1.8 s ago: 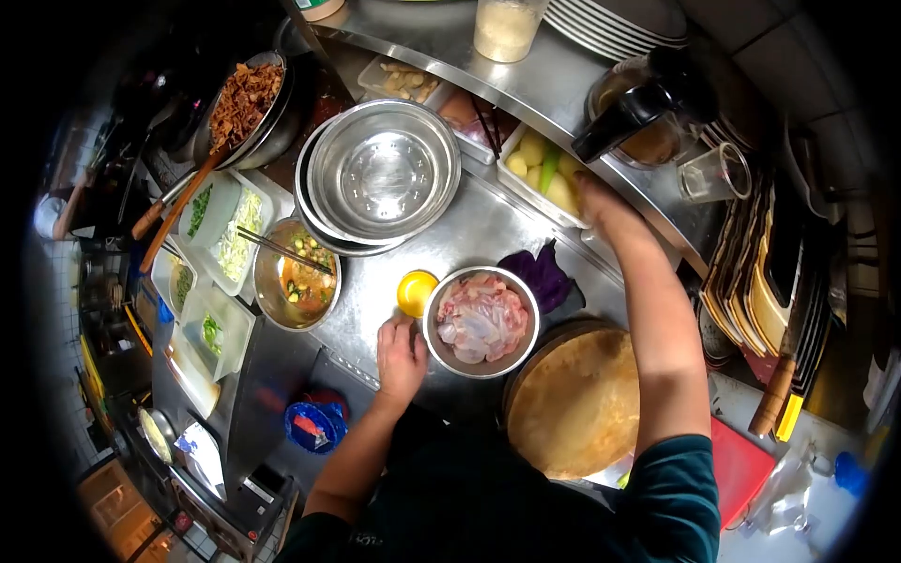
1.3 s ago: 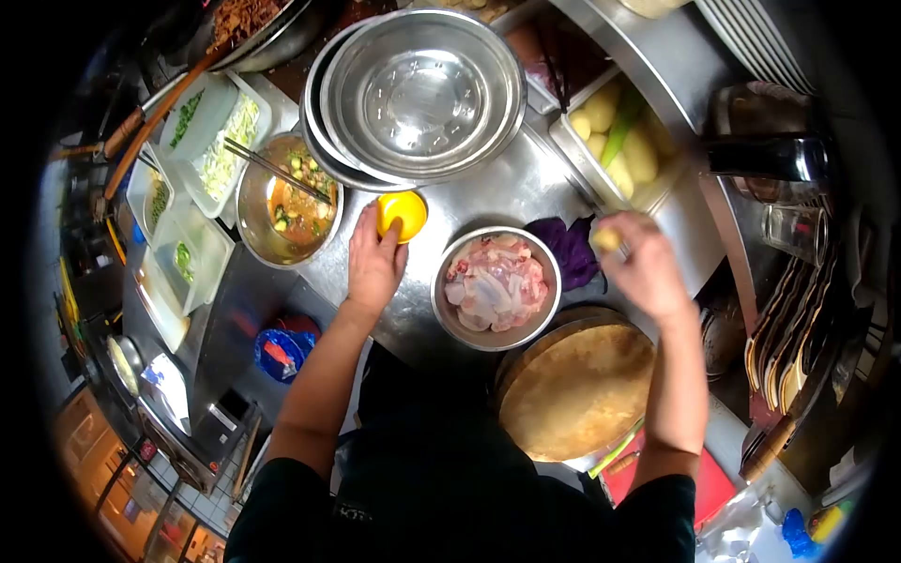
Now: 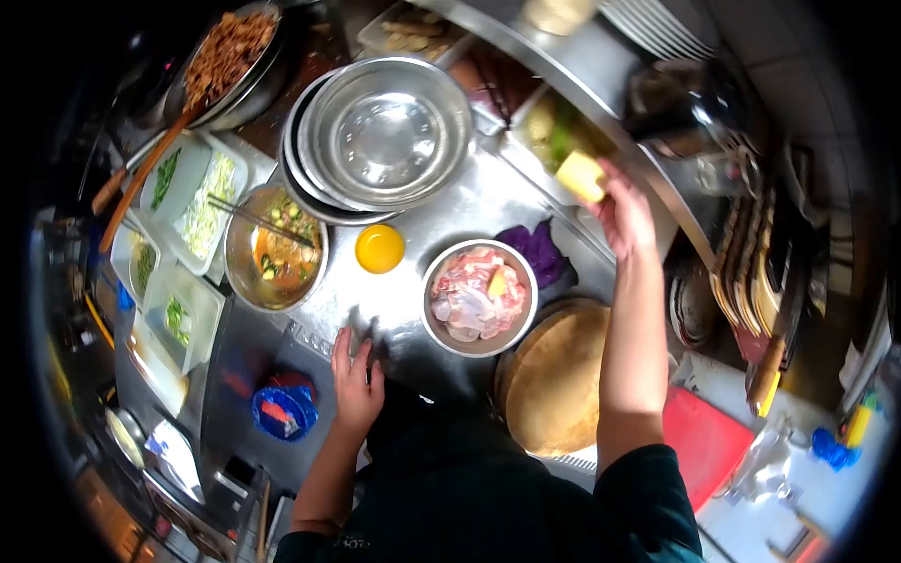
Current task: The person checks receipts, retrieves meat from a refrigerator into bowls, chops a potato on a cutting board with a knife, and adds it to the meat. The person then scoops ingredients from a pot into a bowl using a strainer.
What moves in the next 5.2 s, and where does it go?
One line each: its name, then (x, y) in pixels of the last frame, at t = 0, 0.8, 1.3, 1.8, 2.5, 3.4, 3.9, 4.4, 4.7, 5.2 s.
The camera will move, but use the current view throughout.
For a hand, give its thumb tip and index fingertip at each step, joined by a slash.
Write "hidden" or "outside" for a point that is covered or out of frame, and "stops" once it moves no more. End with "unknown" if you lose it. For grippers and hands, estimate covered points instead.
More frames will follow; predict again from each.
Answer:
peeled potato: (581, 176) (589, 377) (589, 377) (589, 377) (589, 377) (573, 398) (581, 410) (580, 405) (579, 405) (574, 400)
cleaver with wooden handle: hidden (644, 449) (644, 449) (658, 446) (580, 428) (582, 412) (600, 423) (596, 415) (598, 414) (553, 423)
left hand: (375, 364)/(370, 342) (757, 426)/(785, 423) (743, 443)/(773, 437) (604, 498)/(635, 490) (560, 492)/(568, 476) (534, 464)/(549, 445) (535, 485)/(572, 457) (535, 474)/(573, 445) (539, 467)/(576, 439) (491, 482)/(526, 459)
right hand: (602, 180)/(596, 164) (588, 433)/(605, 424) (633, 461)/(649, 461) (651, 449)/(652, 446) (508, 499)/(554, 493) (579, 411)/(593, 394) (585, 426)/(590, 423) (581, 424)/(585, 421) (578, 426)/(586, 423) (566, 409)/(605, 387)

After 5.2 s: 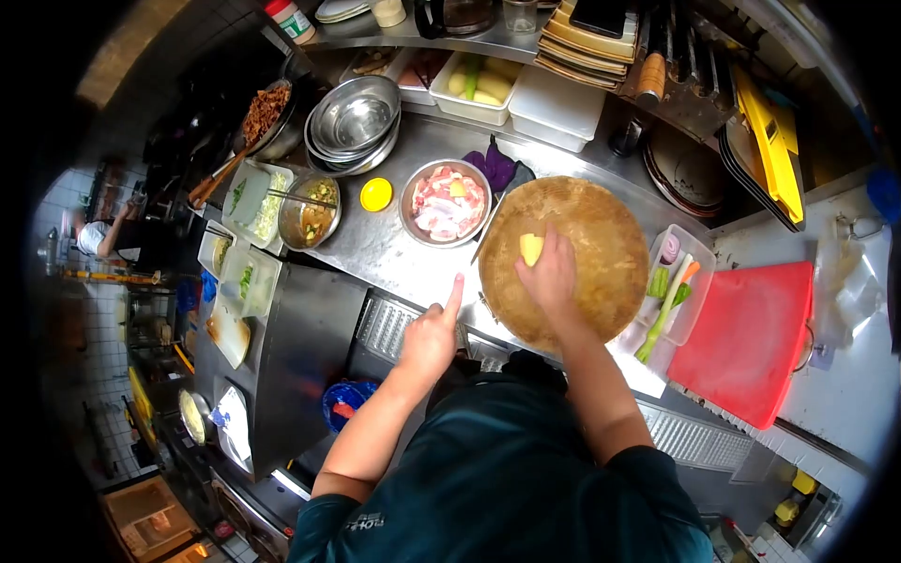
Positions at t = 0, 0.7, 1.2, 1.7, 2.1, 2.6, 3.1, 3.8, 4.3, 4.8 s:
peeled potato: (531, 249) (548, 255) (547, 256) (547, 255) (549, 256) (544, 253) (449, 200) (454, 205) (454, 205) (446, 219)
cleaver with wooden handle: (481, 242) (535, 261) (536, 262) (551, 271) (543, 261) (513, 286) (423, 235) (511, 228) (537, 237) (537, 237)
left hand: (444, 326)/(459, 277) (481, 347)/(505, 297) (491, 343)/(511, 294) (498, 350)/(524, 302) (492, 344)/(508, 295) (488, 329)/(484, 289) (413, 291)/(395, 249) (459, 269)/(469, 239) (419, 243)/(403, 235) (417, 248)/(409, 237)
right hand: (524, 258)/(552, 224) (565, 276)/(565, 262) (566, 274)/(565, 265) (565, 276)/(568, 269) (565, 276)/(566, 267) (556, 272)/(532, 240) (462, 212)/(443, 195) (526, 83)/(540, 78) (489, 84)/(494, 70) (443, 66)/(444, 56)

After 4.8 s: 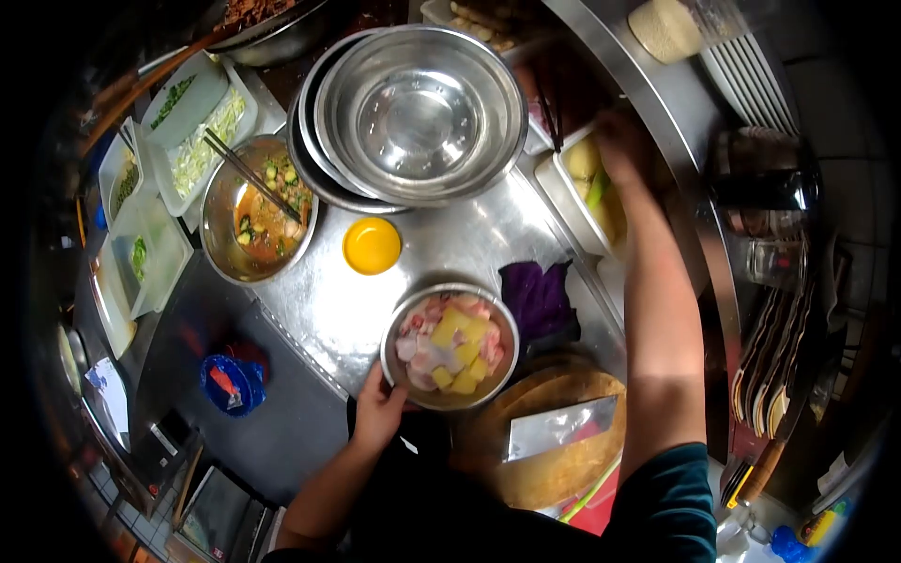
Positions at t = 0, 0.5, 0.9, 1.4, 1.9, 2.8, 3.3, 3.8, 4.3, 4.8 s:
peeled potato: (459, 352) (441, 367) (442, 368) (434, 391) (203, 465) (81, 282) stops
steel bowl of meat chunks: (449, 346) (431, 361) (430, 363) (414, 383) (196, 470) (80, 292) stops
rectangular brown-edged plate: (115, 318) (115, 318) (115, 318) (115, 318) (115, 318) (115, 318) (124, 309) stops
metal tray with blue floral plate: (106, 380) (106, 380) (106, 380) (106, 380) (106, 380) (106, 380) (106, 380) (106, 380) (111, 398) (98, 403)
left hand: (407, 382)/(399, 352) (390, 395)/(383, 365) (390, 398)/(384, 365) (388, 404)/(381, 376) (217, 499)/(202, 480) (99, 308)/(102, 303) (123, 332)/(124, 323) (105, 370)/(102, 368) (128, 410)/(127, 409) (83, 334)/(83, 334)
right hand: (591, 123)/(599, 108) (530, 108)/(529, 101) (552, 76)/(551, 78) (441, 389)/(423, 351) (402, 444)/(380, 407) (247, 441)/(240, 407) (230, 426)/(221, 393) (209, 424)/(198, 392) (207, 428)/(202, 397) (229, 447)/(224, 417)

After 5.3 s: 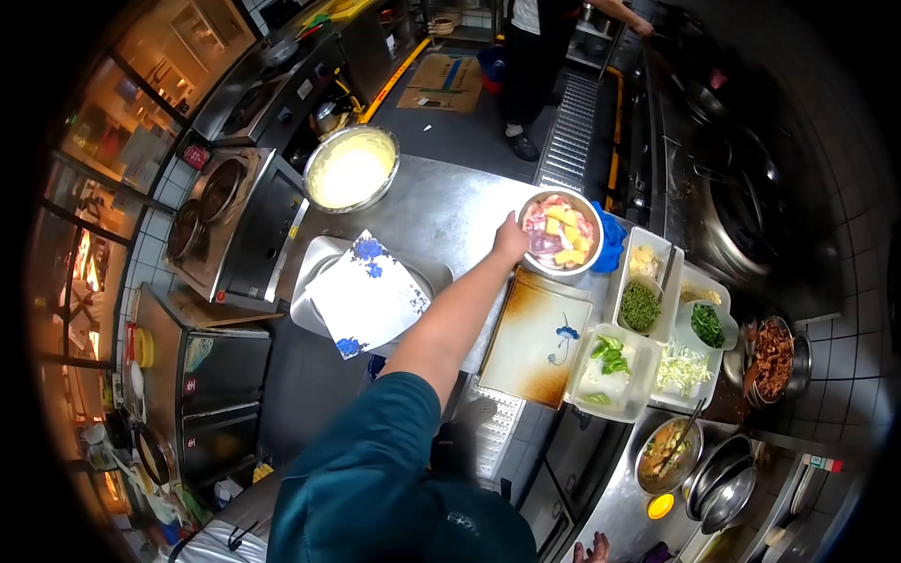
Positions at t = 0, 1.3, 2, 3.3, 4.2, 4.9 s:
left hand: (524, 232)/(513, 212) outside outside outside outside outside
right hand: (577, 548)/(595, 536) outside outside unknown

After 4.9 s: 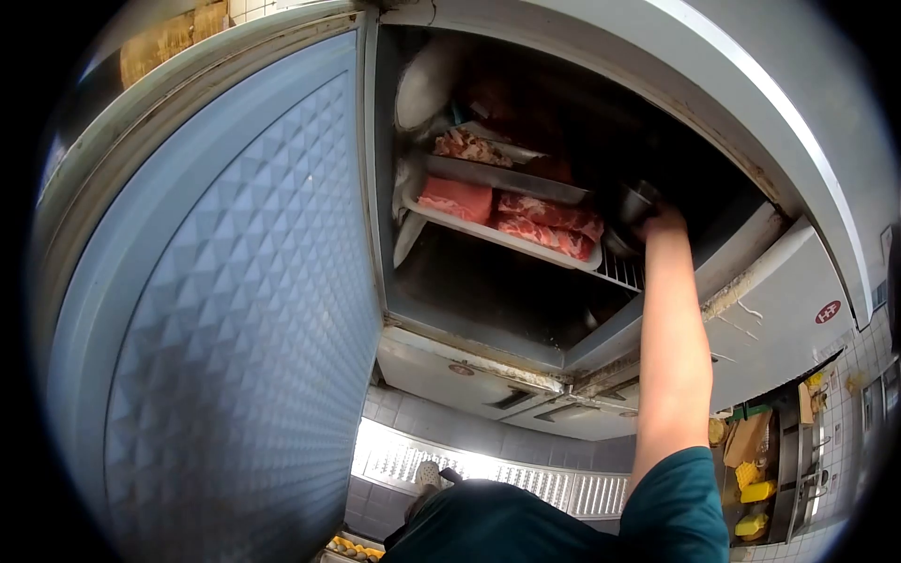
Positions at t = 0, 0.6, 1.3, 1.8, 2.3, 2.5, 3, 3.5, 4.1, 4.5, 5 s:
metal tray with blue floral plate: hidden hidden (91, 372) (91, 372) (91, 372) (91, 372) (91, 372) (91, 372) (91, 372) (102, 381) (97, 410)
grey refrigerator door: (218, 310) (200, 343) (481, 221) stops
steel bowl of pink meat strips: (641, 205) (607, 236) (577, 481) (415, 455) (222, 410) (198, 390) (113, 333) (80, 319) (83, 321) (97, 282) (96, 294)
left hand: (239, 522)/(242, 491) outside/(272, 543) (515, 532)/(500, 515) outside outside/(329, 557) (263, 535)/(275, 527) (172, 455)/(185, 453) (123, 418)/(137, 419) (90, 394)/(92, 399) (86, 407)/(88, 413) (102, 438)/(103, 437)
right hand: (657, 182)/(651, 174) (653, 285)/(637, 272) (598, 489)/(601, 487) (449, 456)/(441, 449) (239, 402)/(235, 398) (209, 375)/(206, 374) (119, 313)/(119, 312) (84, 307)/(85, 305) (86, 310)/(88, 308) (99, 269)/(102, 270) (100, 283)/(101, 283)

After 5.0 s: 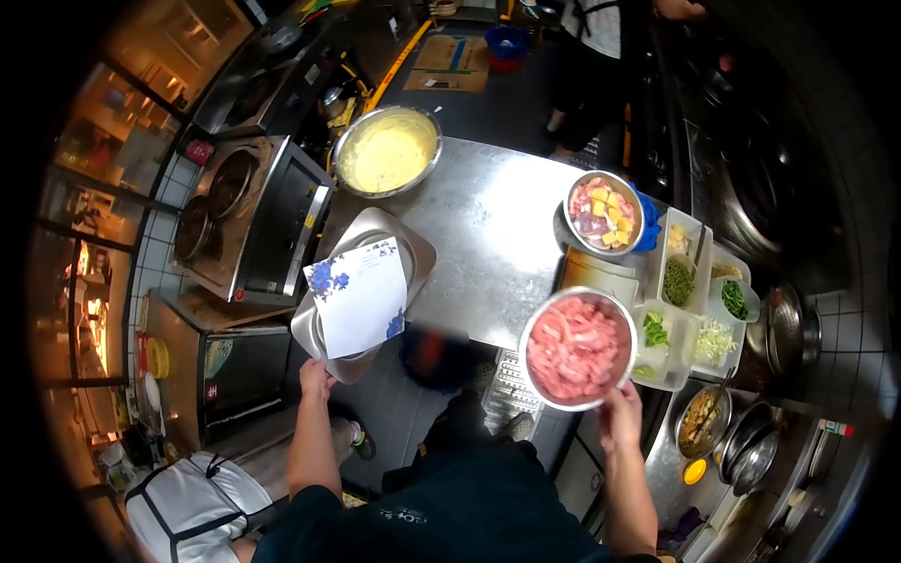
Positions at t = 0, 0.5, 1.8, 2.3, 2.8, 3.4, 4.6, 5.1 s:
metal tray with blue floral plate: (360, 296) (332, 298) (366, 240) (374, 234) (374, 234) hidden hidden hidden
steel bowl of pink meat strips: (579, 348) hidden (497, 287) (497, 287) (497, 287) hidden hidden hidden
steel bowl of yellow batter: (387, 152) (387, 152) (503, 178) (519, 194) (519, 194) hidden hidden hidden
empty steel bowl: (755, 462) (755, 462) (755, 462) (755, 462) (755, 462) (755, 462) outside outside
left hand: (324, 357)/(326, 359) (327, 369)/(326, 364) (352, 310)/(353, 306) (362, 319)/(368, 327) (526, 469)/(519, 465) (685, 515)/(695, 513) outside outside
right hand: (605, 387)/(605, 378) (519, 312)/(527, 316) (540, 218)/(546, 218) (575, 348)/(603, 329) outside outside outside outside

